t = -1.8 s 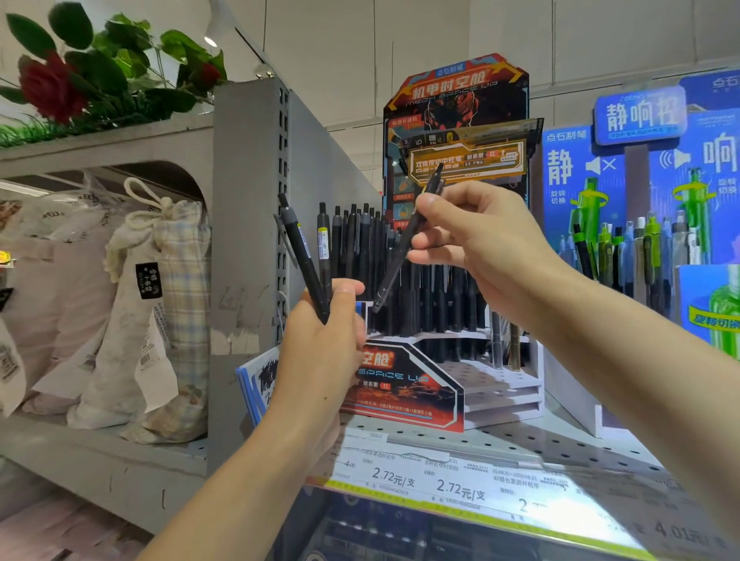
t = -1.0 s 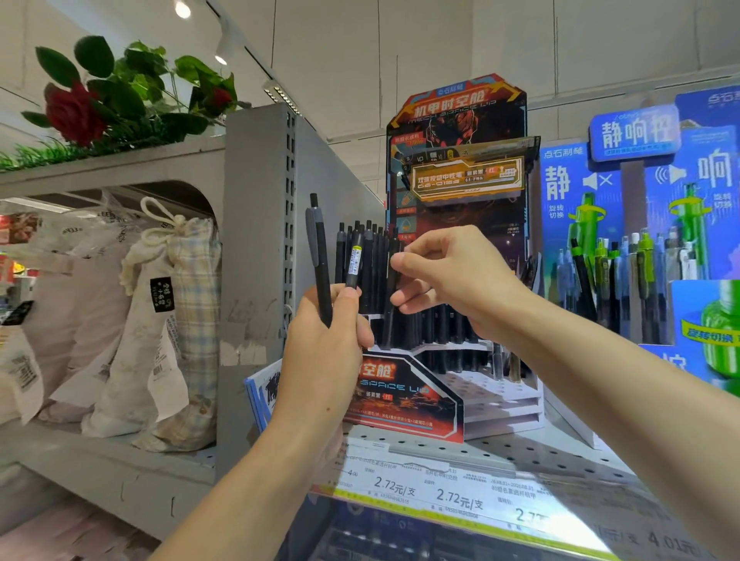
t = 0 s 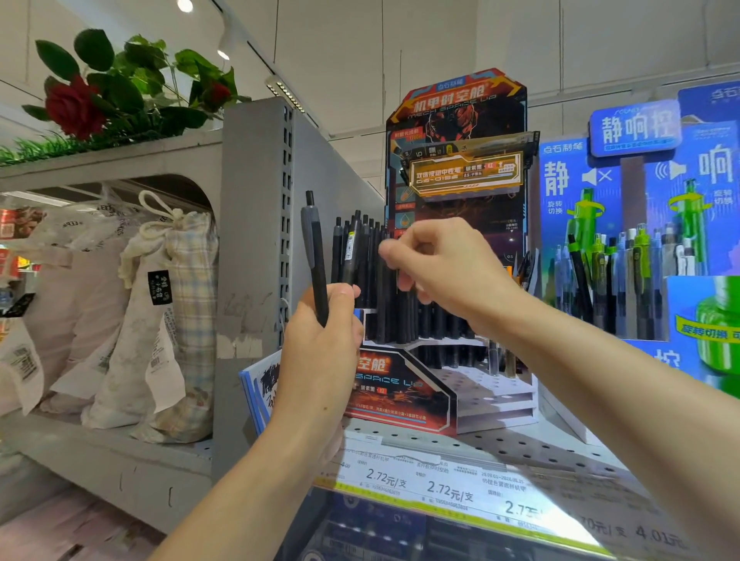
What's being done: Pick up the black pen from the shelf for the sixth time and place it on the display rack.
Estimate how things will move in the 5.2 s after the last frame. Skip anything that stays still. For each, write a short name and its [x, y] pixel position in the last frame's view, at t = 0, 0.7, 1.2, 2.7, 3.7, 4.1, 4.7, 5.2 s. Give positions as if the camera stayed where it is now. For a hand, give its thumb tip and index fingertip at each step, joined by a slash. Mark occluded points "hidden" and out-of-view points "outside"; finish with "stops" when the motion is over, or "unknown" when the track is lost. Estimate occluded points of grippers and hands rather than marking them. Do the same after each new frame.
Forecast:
black pen with barcode sticker: [349, 275] [403, 243] [410, 281] [406, 296] hidden hidden hidden hidden
black pen with gray clip: [317, 263] [327, 264] [342, 266] [382, 234] [452, 282] [441, 308] [449, 311] [446, 321]
left hand: [344, 283]/[361, 291] [351, 265]/[367, 303] [345, 289]/[361, 303] [381, 271]/[397, 271] [403, 306]/[419, 358] [399, 313]/[424, 381] stops
right hand: [381, 238]/[390, 268] [420, 204]/[415, 226] [410, 237]/[411, 252] [402, 202]/[395, 212] [452, 237]/[452, 236] [436, 265]/[444, 251] [438, 267]/[444, 251] [437, 289]/[445, 275]

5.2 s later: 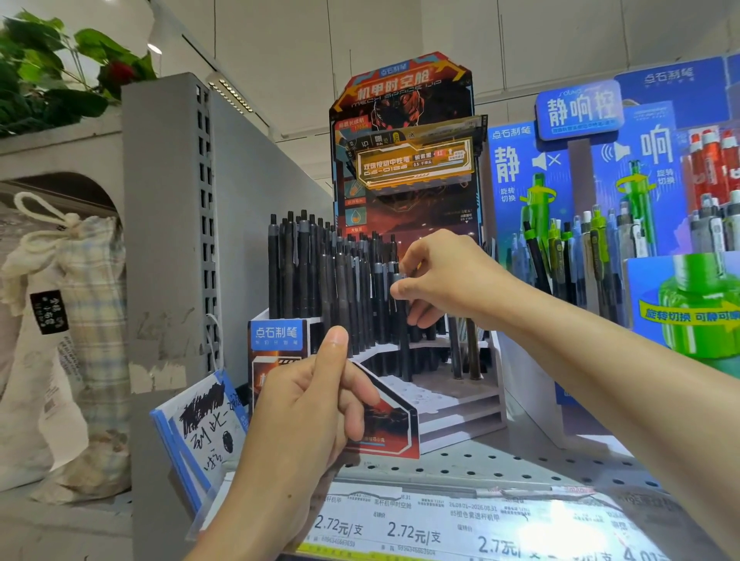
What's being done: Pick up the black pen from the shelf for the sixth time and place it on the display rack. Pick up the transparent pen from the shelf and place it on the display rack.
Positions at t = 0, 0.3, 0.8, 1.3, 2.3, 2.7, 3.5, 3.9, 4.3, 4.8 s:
black pen with gray clip: [402, 324] [403, 322] [403, 324] [402, 325] [397, 324] [395, 309] hidden hidden hidden hidden
left hand: [341, 325]/[379, 402] [340, 323]/[381, 402] [341, 326]/[380, 403] [341, 326]/[378, 403] [334, 329]/[373, 406] [381, 310]/[411, 392] unknown
right hand: [392, 288]/[400, 273] [394, 283]/[404, 277] [394, 292]/[403, 281] [391, 290]/[401, 281] [395, 278]/[409, 264] [412, 237]/[421, 246] outside outside unknown

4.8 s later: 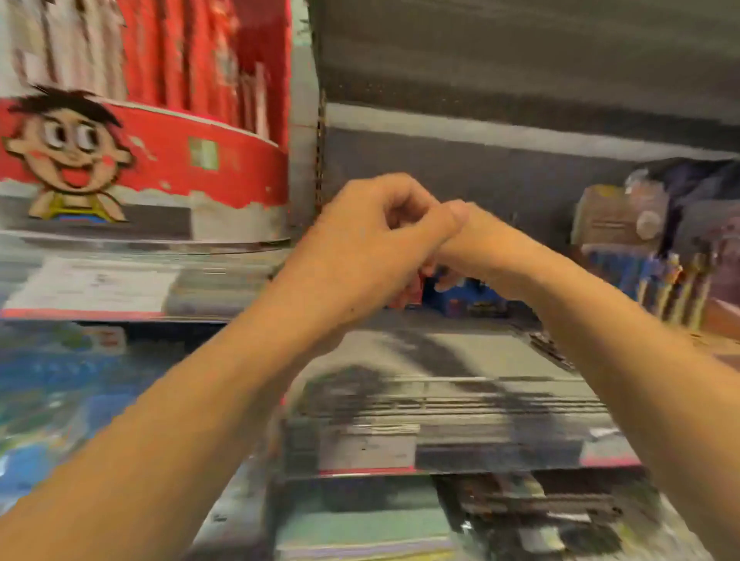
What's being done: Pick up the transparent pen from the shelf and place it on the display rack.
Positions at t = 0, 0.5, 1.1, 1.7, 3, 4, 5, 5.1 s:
bunch of transparent pens: hidden [598, 355] [598, 355] [559, 348] [558, 304] [569, 290] [501, 289] [518, 285]
left hand: [461, 206]/[446, 238] [500, 305]/[486, 321] [507, 307]/[498, 322] [491, 317]/[479, 328] [496, 258]/[503, 292] [551, 288]/[543, 298] [485, 267]/[459, 272] [479, 269]/[476, 276]
right hand: [410, 256]/[412, 257] [535, 325]/[561, 324] [515, 338]/[520, 324] [483, 333]/[486, 324] [471, 284]/[454, 269] [541, 206]/[526, 227] [499, 310]/[498, 317] [502, 312]/[504, 321]

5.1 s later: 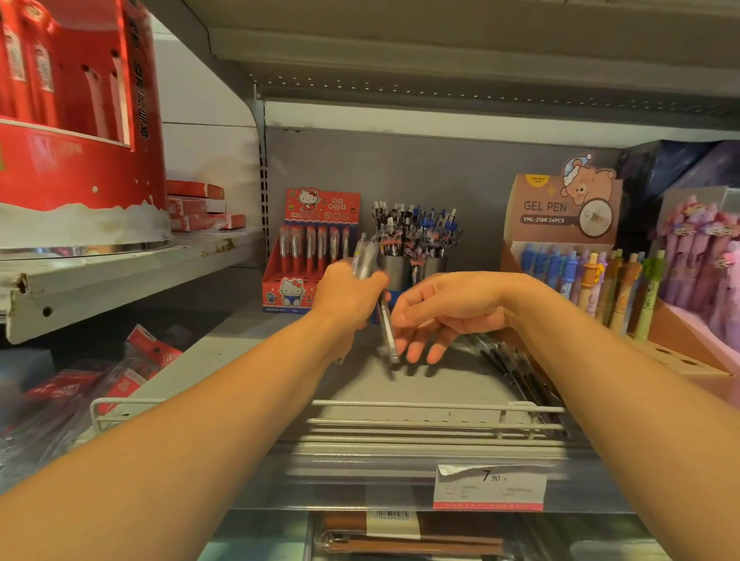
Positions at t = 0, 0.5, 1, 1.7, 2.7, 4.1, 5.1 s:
bunch of transparent pens: [364, 291] [376, 309] [378, 315] [367, 299] hidden hidden outside
transparent pen: hidden hidden [506, 379] [424, 325] outside outside outside
left hand: [380, 272]/[378, 280] [394, 286]/[400, 286] [403, 291]/[405, 296] [395, 273]/[390, 282] unknown
right hand: [394, 320]/[398, 331] [459, 339]/[496, 337] [479, 364]/[499, 359] [409, 288]/[413, 289] outside outside outside

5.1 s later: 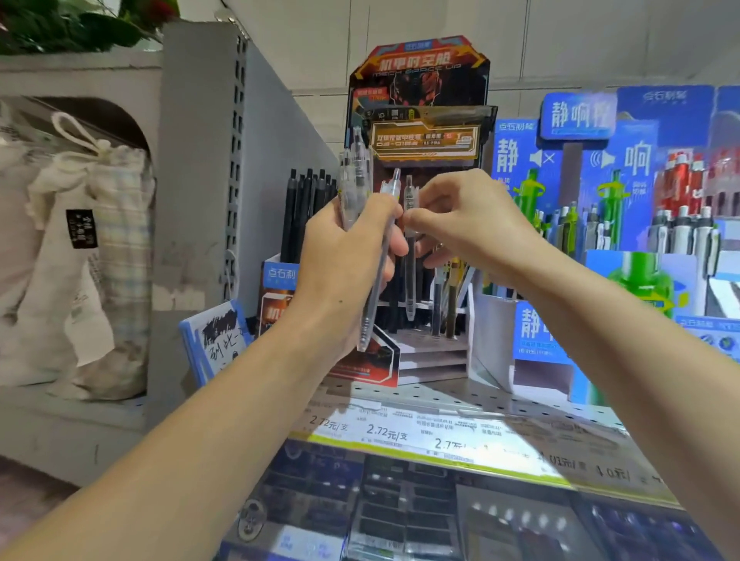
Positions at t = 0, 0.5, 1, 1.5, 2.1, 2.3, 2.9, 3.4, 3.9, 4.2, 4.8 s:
bunch of transparent pens: [355, 220] [369, 221] [350, 234] [355, 233] [354, 233] [354, 235] [359, 237] [367, 221] [349, 232] [360, 240] [366, 240]
transparent pen: [410, 249] [426, 264] [414, 276] [414, 277] [415, 280] stops
transparent pen: [379, 261] [390, 250] [363, 265] [367, 267] [366, 269] [366, 269] [371, 269] [381, 259] [427, 234] [421, 272] [422, 279]
left hand: [389, 204]/[399, 218] [405, 187]/[409, 205] [383, 206]/[392, 224] [389, 207]/[398, 221] [387, 207]/[395, 219] [387, 207]/[395, 221] [393, 208]/[403, 227] [403, 190]/[410, 210] [372, 177]/[377, 202] [384, 197]/[390, 216] [389, 208]/[393, 211]
right hand: [410, 214]/[414, 218] [428, 230]/[431, 210] [417, 239]/[415, 214] [414, 240]/[415, 217] [422, 235]/[419, 231] [419, 230]/[416, 230] [416, 213]/[410, 216] [407, 192]/[392, 195] [442, 176]/[440, 187] [411, 224]/[427, 232] [416, 232]/[420, 233]

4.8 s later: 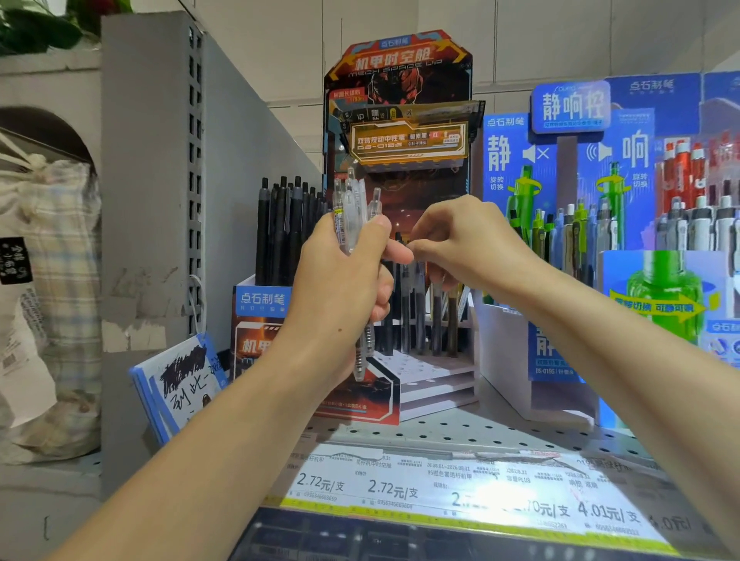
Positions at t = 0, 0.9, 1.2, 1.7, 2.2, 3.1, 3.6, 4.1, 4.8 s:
bunch of transparent pens: [351, 254] [360, 258] [359, 256] [357, 252] [353, 256] [354, 250] [344, 259] [346, 268] [347, 275]
transparent pen: [420, 295] [442, 294] [442, 297] [442, 295] [443, 299] [443, 299] [443, 299] hidden hidden
transparent pen: [369, 283] [388, 279] [390, 270] [387, 270] [385, 269] [439, 249] [433, 275] [415, 292] [408, 298]
left hand: [377, 216]/[381, 219] [394, 210]/[402, 217] [393, 206]/[403, 214] [392, 201]/[399, 212] [381, 198]/[392, 212] [366, 185]/[382, 203] [357, 197]/[371, 215] [360, 205]/[376, 216] [365, 229]/[376, 214]
right hand: [408, 241]/[411, 242] [407, 240]/[411, 238] [414, 244]/[415, 238] [410, 243]/[414, 239] [396, 177]/[384, 199] [443, 184]/[439, 201] [432, 207]/[431, 221] [413, 227]/[414, 242] [405, 253]/[408, 251]

